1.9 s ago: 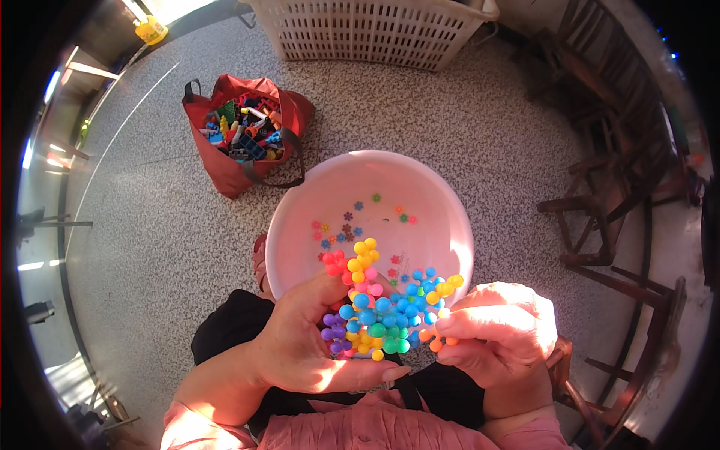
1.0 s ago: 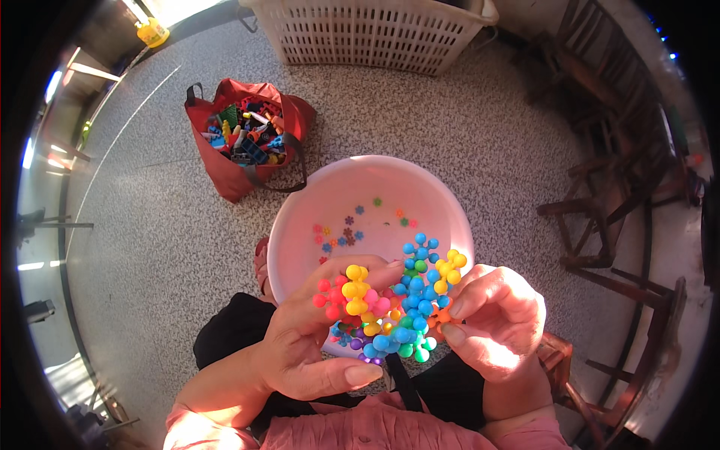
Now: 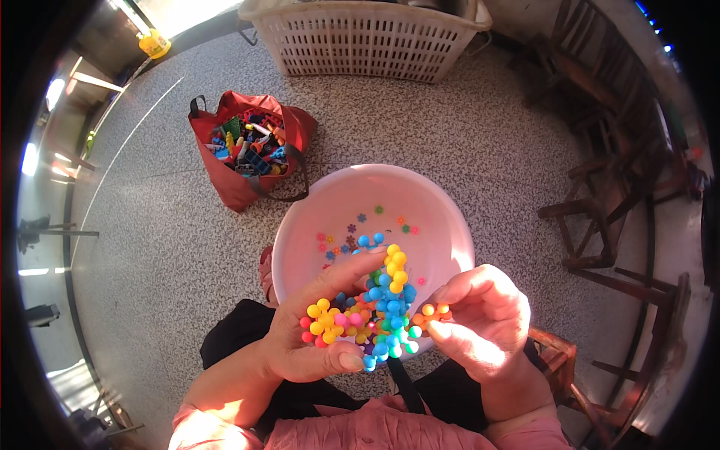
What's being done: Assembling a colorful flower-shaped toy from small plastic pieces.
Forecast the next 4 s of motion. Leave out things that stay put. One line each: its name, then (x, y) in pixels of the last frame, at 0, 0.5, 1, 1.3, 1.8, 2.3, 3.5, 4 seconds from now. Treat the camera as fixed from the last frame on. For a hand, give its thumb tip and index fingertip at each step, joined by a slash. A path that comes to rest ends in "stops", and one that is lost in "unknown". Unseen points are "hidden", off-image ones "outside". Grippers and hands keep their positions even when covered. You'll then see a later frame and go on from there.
multicolored flower-piece assembly: (369, 312) (359, 314) (359, 311) (359, 311) (359, 305) (357, 300) (396, 328) (414, 329)
orange flower piece: (433, 317) (427, 336) (423, 341) (416, 342) (409, 340) (396, 335) hidden hidden
left hand: (351, 374)/(377, 253) (344, 395)/(356, 263) (337, 389)/(353, 280) (333, 388)/(354, 285) (352, 357)/(356, 281) (345, 342)/(353, 278) (366, 369)/(357, 256) (387, 379)/(399, 286)
right hand: (430, 329)/(437, 299) (425, 347)/(429, 323) (422, 351)/(429, 327) (419, 349)/(430, 337) (409, 348)/(424, 340) (399, 343)/(407, 329) (442, 360)/(412, 257) (439, 339)/(420, 285)

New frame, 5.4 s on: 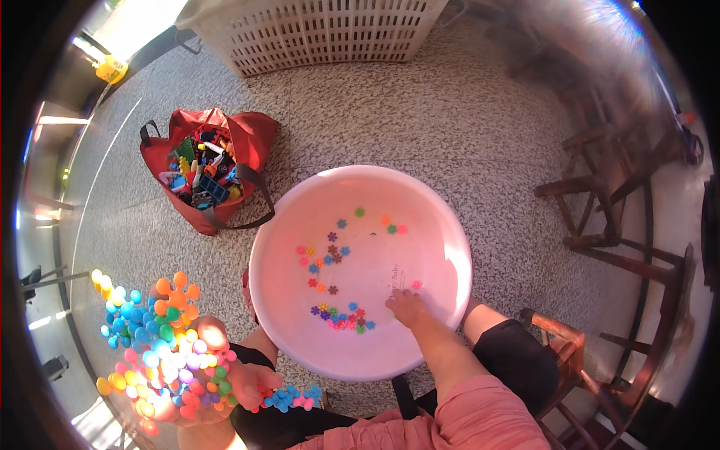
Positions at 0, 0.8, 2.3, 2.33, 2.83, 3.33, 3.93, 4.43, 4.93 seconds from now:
multicolored flower-piece assembly: (167, 360) (249, 415) (337, 431) (336, 429) (338, 423) (337, 420) (335, 416) (316, 424) (306, 430)
orange flower piece: (177, 299) (261, 371) (362, 386) (362, 385) (365, 379) (365, 377) (366, 370) (327, 374) (299, 378)
red flower piece: hidden hidden outside outside outside outside (414, 442) (400, 448) (397, 439)
red flower piece: hidden hidden hidden hidden hidden hidden hidden (454, 347) (477, 407)
left hand: (162, 416)/(173, 297) outside/(267, 331) outside/(378, 349) outside/(376, 348) outside/(375, 344) outside/(376, 342) outside/(374, 339) outside/(340, 337) outside/(296, 340)
right hand: (398, 310)/(389, 302) (365, 309)/(359, 304) outside/(434, 436) outside/(433, 436) outside outside (442, 449)/(423, 408) (469, 328)/(443, 323) (460, 414)/(476, 394)

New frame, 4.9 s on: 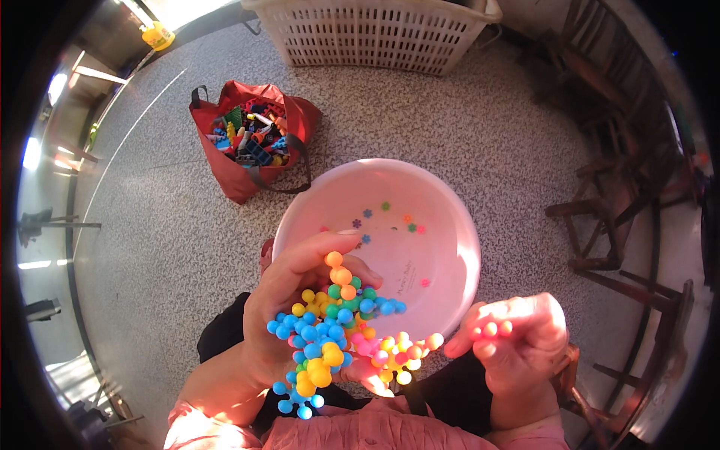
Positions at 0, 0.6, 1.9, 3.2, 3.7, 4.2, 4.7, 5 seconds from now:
multicolored flower-piece assembly: (335, 334) (344, 336) (286, 236) (294, 292) (305, 377) (350, 361) (367, 363) (364, 364)
orange flower piece: (341, 274) (352, 277) (279, 180) hidden (260, 322) (293, 318) (302, 344) (302, 350)
red flower piece: (423, 346) (427, 338) (337, 186) (340, 248) (383, 347) (406, 314) (418, 319) (407, 314)
red flower piece: (491, 331) (436, 363) (359, 201) (364, 268) (413, 382) (437, 338) (453, 340) (446, 332)
green flower piece: hidden hidden hidden hidden (394, 260) (473, 300) (445, 383) (439, 373)
left hand: (374, 387)/(348, 234) (378, 352)/(357, 242) (306, 298)/(297, 188) (178, 412)/(198, 338) (312, 407)/(342, 302) (353, 388)/(372, 276) (382, 397)/(383, 290) (389, 390)/(382, 294)
right hand: (475, 338)/(489, 317) (429, 373)/(439, 364) (429, 256)/(426, 245) (379, 332)/(377, 329) (396, 258)/(393, 248) (485, 305)/(478, 289) (431, 385)/(460, 376) (417, 396)/(448, 375)

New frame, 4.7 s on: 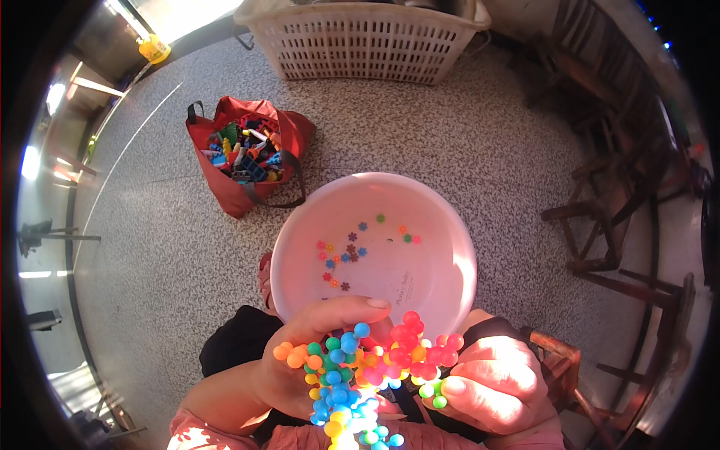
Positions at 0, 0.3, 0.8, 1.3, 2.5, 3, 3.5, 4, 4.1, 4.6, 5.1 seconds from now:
multicolored flower-piece assembly: (358, 373) (355, 375) (369, 379) (366, 377) (337, 352) (335, 354) (321, 360) (335, 356) (336, 359) (353, 371) (358, 371)
orange flower piece: (296, 355) (295, 362) (312, 371) (309, 362) (289, 314) (286, 312) (278, 316) (274, 327) (274, 333) (291, 353) (295, 357)
red flower piece: (407, 331) (396, 326) (402, 319) (394, 314) (374, 296) (376, 298) (365, 311) (358, 297) (356, 302) (378, 314) (380, 314)
red flower piece: (442, 351) (434, 343) (437, 330) (426, 323) (402, 314) (405, 316) (392, 338) (389, 314) (389, 318) (410, 329) (414, 328)
green flower piece: (434, 393) (428, 383) (419, 378) (412, 369) (381, 368) (380, 368) (360, 387) (378, 364) (380, 368) (396, 373) (400, 372)
blue flower piece: hidden hidden hidden hidden (467, 316) (450, 325) (441, 327) (425, 390) stops
pink flower piece: hidden hidden hidden hidden (471, 345) (470, 360) (468, 377) (466, 395) (464, 400) (462, 394) (460, 387)
left hand: (374, 406)/(372, 304) (381, 400)/(370, 308) (378, 411)/(382, 320) (384, 409)/(390, 323) (330, 316)/(367, 283) (328, 314)/(364, 288) (333, 302)/(368, 310) (313, 308)/(354, 293) (331, 324)/(361, 298) (377, 392)/(376, 304) (368, 401)/(369, 321)
right hand: (422, 394)/(447, 386) (408, 405)/(434, 385) (412, 414)/(428, 387) (408, 411)/(425, 379) (488, 304)/(457, 283) (463, 326)/(441, 288) (446, 339)/(439, 290) (422, 395)/(418, 369) (414, 406)/(412, 380) (411, 400)/(403, 367) (400, 401)/(403, 366)

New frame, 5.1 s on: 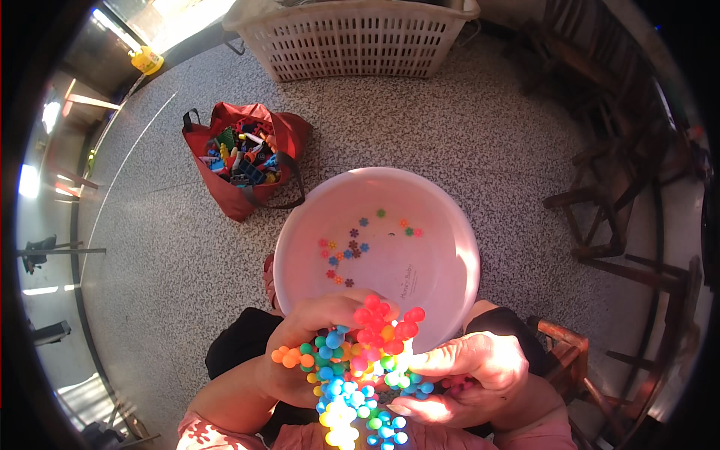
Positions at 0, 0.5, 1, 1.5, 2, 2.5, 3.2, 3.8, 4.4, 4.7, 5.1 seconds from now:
multicolored flower-piece assembly: (353, 369) (354, 373) (338, 352) (317, 332) (301, 315) (302, 339) (343, 376) (358, 390) (367, 386) stops
orange flower piece: (291, 357) (297, 353) (280, 323) (278, 296) (276, 273) (263, 301) (298, 329) (297, 363) (307, 364) (314, 370) (316, 367)
red flower piece: (374, 312) (379, 311) (362, 288) hidden hidden hidden (389, 326) (402, 356) (408, 346) stops
red flower piece: (408, 324) (413, 323) (393, 300) hidden hidden hidden (419, 354) (436, 377) (441, 359) (441, 362) (442, 353)
green flower piece: (396, 369) (400, 369) (375, 352) (338, 321) (311, 295) (326, 336) (382, 395) (395, 408) (404, 393) (406, 393) (408, 386)
blue flower piece: (416, 386) (415, 389) (390, 375) (346, 350) (313, 328) (345, 373) (388, 417) (408, 417) (419, 401) (422, 399) (424, 391)
pink flower piece: (457, 384) (454, 387) (462, 354) hidden hidden hidden (471, 305) (455, 337) (446, 392) (442, 389) (439, 380)
left hand: (366, 398)/(361, 319) (370, 399)/(376, 322) (339, 380)/(342, 274) unknown
right hand: (397, 398)/(397, 363) (397, 403)/(416, 370) (429, 412)/(427, 321) (568, 442)/outside (559, 399)/(543, 401) (511, 321)/(489, 283) (461, 318)/(459, 289) (458, 351)/(458, 315) (457, 402)/(455, 387) (436, 408)/(450, 395) (439, 382)/(451, 379)

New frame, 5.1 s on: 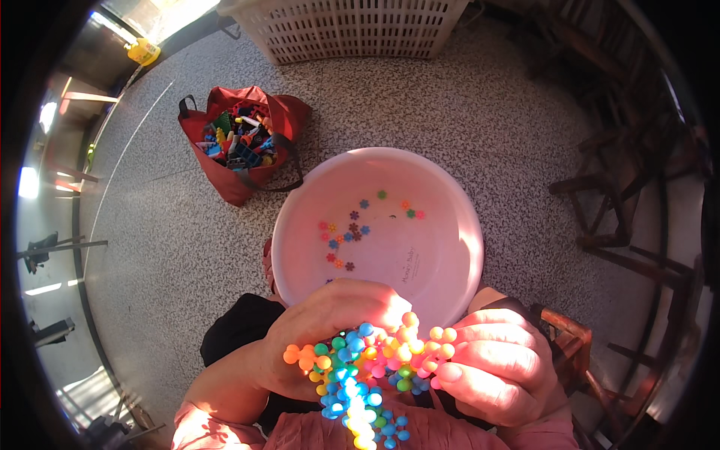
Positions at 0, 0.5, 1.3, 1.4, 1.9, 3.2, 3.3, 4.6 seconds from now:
multicolored flower-piece assembly: (364, 376) (362, 375) (359, 370) (359, 369) (355, 361) (328, 242) (319, 240) (176, 277)
orange flower piece: (306, 357) (307, 360) (307, 351) (306, 348) (304, 334) (265, 235) (259, 234) hidden
red flower piece: (407, 332) (403, 331) (400, 324) (400, 322) (397, 313) hidden hidden hidden
red flower piece: (440, 344) (435, 341) (430, 334) (429, 333) (424, 325) hidden hidden hidden
green flower piece: (403, 379) (401, 378) (398, 373) (398, 372) (393, 364) (350, 212) (340, 209) (177, 245)
blue flower piece: (420, 385) (416, 384) (408, 381) (408, 381) (399, 378) (374, 232) (363, 227) (202, 245)
pink flower piece: (435, 375) (424, 366) (414, 360) (414, 359) (409, 351) (362, 190) (350, 186) (180, 223)
left hand: (379, 375)/(394, 316) (369, 390)/(388, 316) (360, 393)/(380, 314) (361, 393)/(380, 314) (359, 390)/(376, 313) (332, 308)/(334, 213) (324, 305)/(329, 210) (133, 278)/(178, 234)
right hand: (437, 376)/(448, 375) (421, 390)/(436, 374) (423, 371)/(423, 366) (424, 374)/(419, 368) (424, 372)/(416, 357) (438, 262)/(430, 246) (427, 263)/(420, 248) (375, 330)/(371, 325)

